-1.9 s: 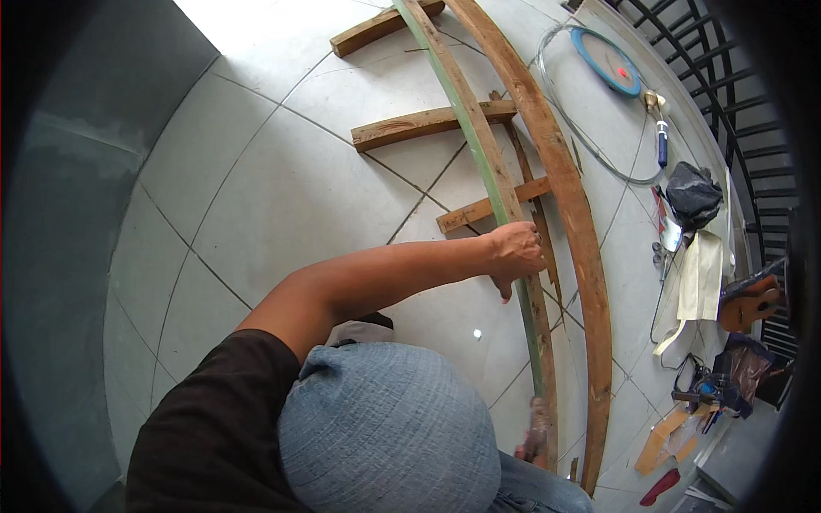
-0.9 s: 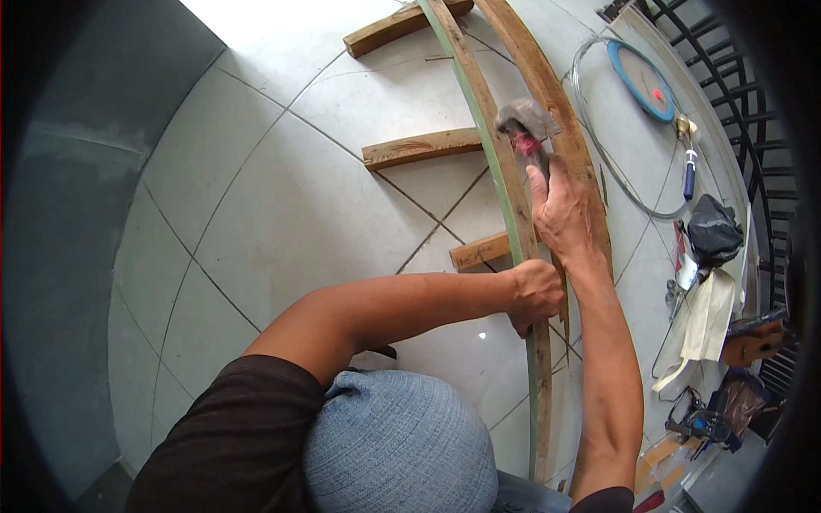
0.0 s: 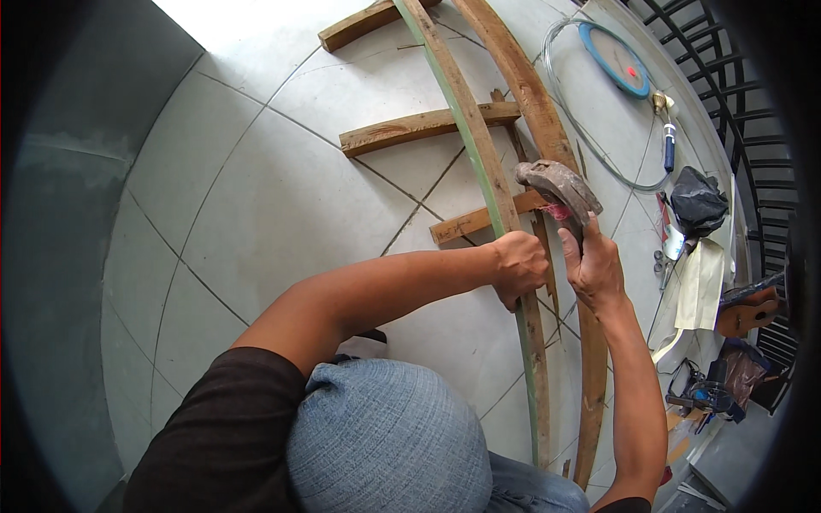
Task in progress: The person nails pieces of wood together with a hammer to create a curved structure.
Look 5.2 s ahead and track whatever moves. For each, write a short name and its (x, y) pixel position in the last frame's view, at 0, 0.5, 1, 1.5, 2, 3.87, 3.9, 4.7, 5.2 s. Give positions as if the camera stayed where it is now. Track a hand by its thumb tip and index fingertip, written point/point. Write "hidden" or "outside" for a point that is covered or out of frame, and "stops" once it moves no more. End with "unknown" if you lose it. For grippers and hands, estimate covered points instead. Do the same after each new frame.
claw hammer with red band: (559, 208) (558, 189) (527, 200) (569, 227) (474, 398) (466, 384) stops
long wooden plank with green edge: (502, 205) (498, 206) (497, 212) (504, 203) (500, 208) (502, 259) (503, 256) (503, 183) (486, 186)
left hand: (508, 304)/(514, 282) (507, 304)/(517, 280) (506, 306)/(516, 280) (511, 304)/(519, 280) (501, 300)/(513, 276) (470, 246)/(468, 238) (469, 247)/(467, 242) (370, 109)/(352, 87) (402, 150)/(388, 108)
right hand: (563, 229)/(570, 207) (552, 214)/(566, 203) (534, 221)/(550, 211) (571, 255)/(578, 239) (471, 411)/(486, 400) (523, 395)/(543, 387) (524, 397)/(544, 388) (527, 306)/(551, 299) (501, 268)/(525, 264)

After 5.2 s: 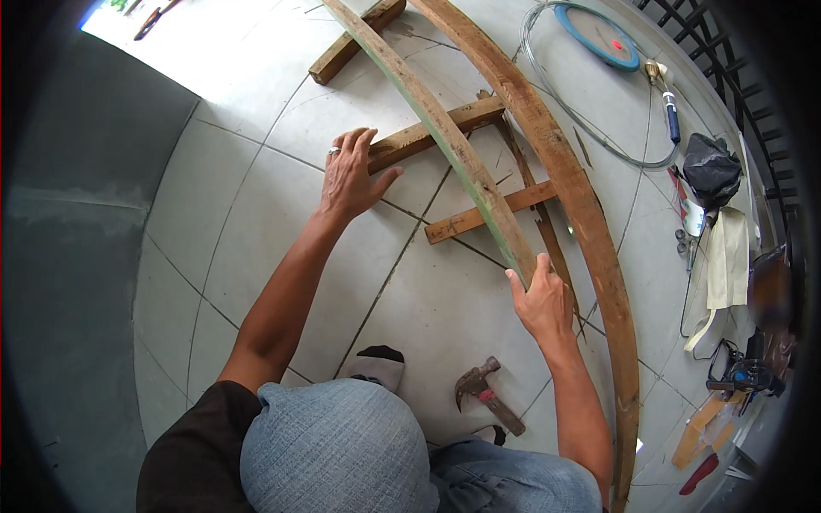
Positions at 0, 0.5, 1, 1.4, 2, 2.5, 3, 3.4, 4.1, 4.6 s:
claw hammer with red band: (489, 398) (489, 398) (489, 393) (544, 332) (538, 186) (521, 209) (532, 205) (520, 195) (502, 385) (477, 388)
long wooden plank with green edge: (485, 192) (488, 196) (502, 210) (494, 203) (493, 210) (499, 220) (497, 218) stops
left hand: (396, 170)/(374, 131) (429, 83)/(386, 71) (430, 73)/(397, 81) (426, 81)/(397, 83) (426, 81)/(398, 83) (423, 81)/(397, 83) (423, 82)/(397, 83) (423, 84)/(394, 84) (421, 77)/(396, 83) (440, 124)/(414, 133)
right hand: (511, 274)/(537, 267) (507, 274)/(534, 267) (487, 414)/(505, 398) (540, 355)/(549, 325) (545, 213)/(557, 203) (539, 222)/(548, 204) (531, 220)/(546, 209) (528, 215)/(543, 208) (506, 397)/(518, 377) (478, 403)/(489, 390)

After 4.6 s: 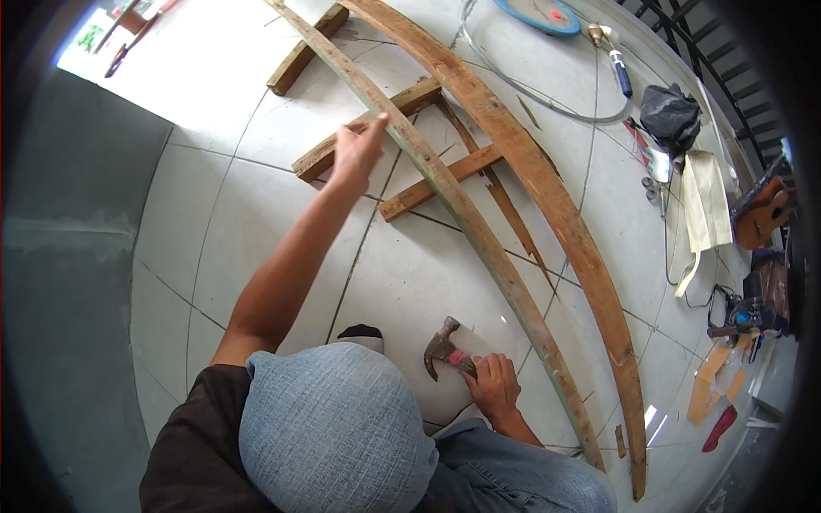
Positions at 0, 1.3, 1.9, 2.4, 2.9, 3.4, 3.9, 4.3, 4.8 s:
claw hammer with red band: (458, 358) (459, 359) (459, 359) (459, 359) (466, 356) (475, 144) (414, 108) (418, 105) (426, 126)
long wooden plank with green edge: (448, 187) (432, 172) (438, 176) (441, 190) stops
left hand: (383, 112)/(363, 126) (373, 93)/(387, 105) (350, 116)/(342, 138) (369, 73)/(331, 85) (371, 77)/(340, 91) stops
right hand: (464, 376)/(472, 360) (509, 332)/(533, 309) (508, 312)/(533, 291) (501, 315)/(529, 297) (470, 377)/(482, 357) (488, 189)/(495, 159) (430, 134)/(445, 116) (437, 125)/(447, 115) (435, 146)/(448, 132)

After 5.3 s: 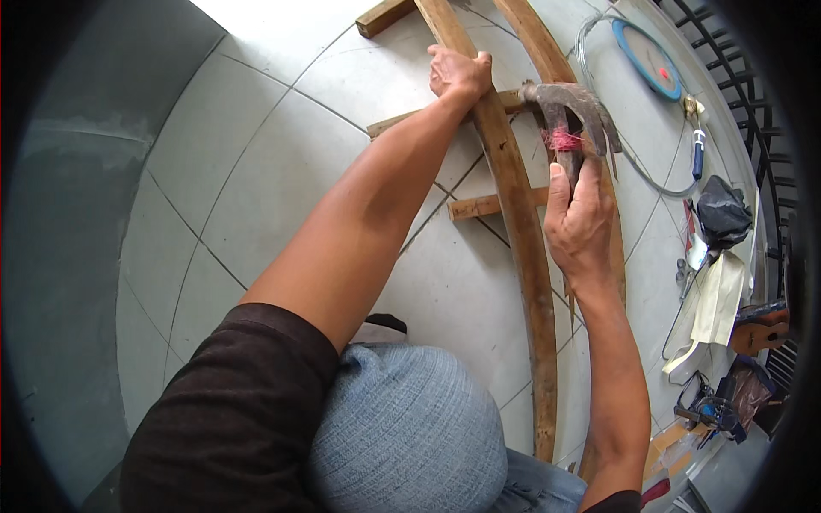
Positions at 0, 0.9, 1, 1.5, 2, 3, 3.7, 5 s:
claw hammer with red band: (564, 140) (557, 160) (536, 165) (525, 161) (555, 247) (476, 365) stops
long wooden plank with green edge: (514, 195) (514, 198) (512, 197) (510, 202) (506, 189) (520, 268) (509, 211) (510, 201)
left hand: (481, 59)/(440, 60) (479, 58)/(438, 59) (481, 62)/(439, 62) (479, 61)/(437, 61) (479, 63)/(440, 64) (448, 147)/(439, 124) (436, 164)/(436, 155) (494, 131)/(480, 140)
right hand: (547, 169)/(561, 162) (544, 182)/(557, 172) (538, 186)/(550, 173) (528, 189)/(542, 175) (551, 289)/(559, 259) (480, 384)/(494, 378) (521, 381)/(560, 363) (520, 382)/(529, 349)

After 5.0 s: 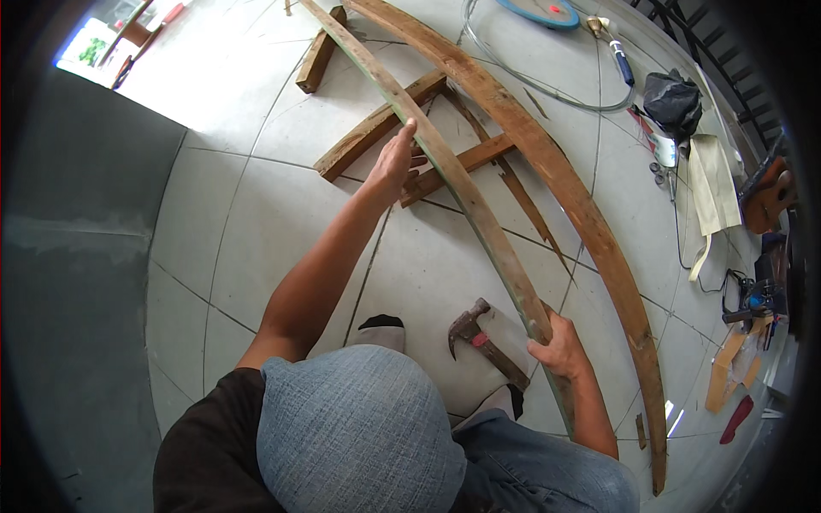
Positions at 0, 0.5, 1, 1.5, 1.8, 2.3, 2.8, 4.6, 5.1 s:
claw hammer with red band: (481, 341) (481, 341) (481, 341) (481, 341) (484, 345) (534, 172) (457, 134) (558, 334) (515, 237)
long wooden plank with green edge: (459, 182) (447, 176) (442, 174) (447, 179) (455, 183) (446, 176) (444, 172) (456, 198) (459, 199)
left hand: (409, 125)/(410, 141) (389, 124)/(416, 146) (371, 138)/(382, 147) (495, 192)/(479, 196) (495, 196)/(472, 207) (492, 205)/(469, 211) (495, 210)/(476, 216) (468, 152)/(476, 147) (469, 151)/(476, 140)
right hand: (530, 341)/(530, 308) (510, 300)/(510, 260) (490, 262)/(494, 229) (494, 303)/(507, 279) (493, 374)/(506, 354) (547, 229)/(548, 230) (488, 156)/(489, 152) (550, 371)/(564, 355) (512, 274)/(525, 257)

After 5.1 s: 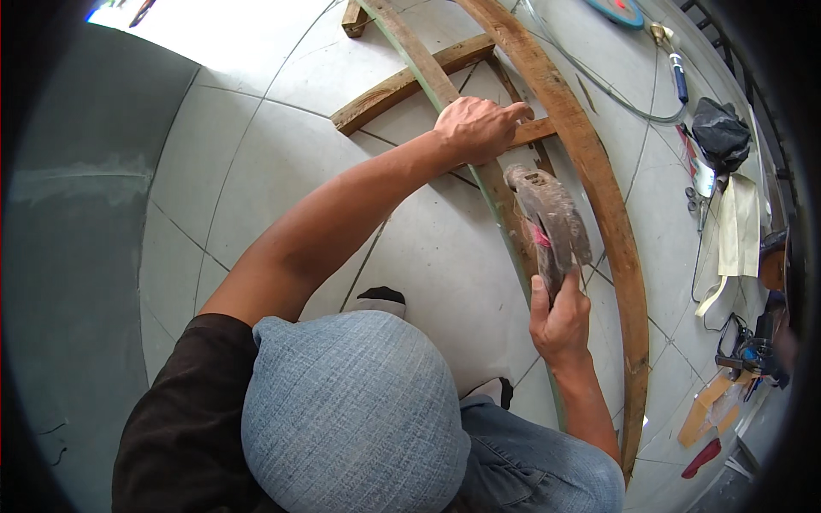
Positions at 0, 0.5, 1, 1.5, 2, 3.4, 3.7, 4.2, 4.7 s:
claw hammer with red band: (546, 237) (535, 215) (495, 322) (471, 311) (479, 316) stops
long wooden plank with green edge: (488, 173) (489, 174) (491, 180) (496, 198) (491, 181) (458, 99) (466, 77) (464, 91) (475, 106)
left hand: (511, 128)/(521, 117) (512, 129)/(520, 116) (510, 124)/(516, 112) (505, 121)/(512, 115) (505, 117)/(510, 111) (437, 64)/(451, 86) (408, 1)/(419, 22) outside/(395, 12) (457, 43)/(456, 41)
right hand: (536, 276)/(553, 260) (534, 262)/(547, 254) (499, 347)/(513, 332) (471, 344)/(493, 329) (533, 331)/(564, 320) (544, 352)/(568, 336) (544, 292)/(569, 276) (522, 229)/(549, 215) (522, 224)/(550, 204)

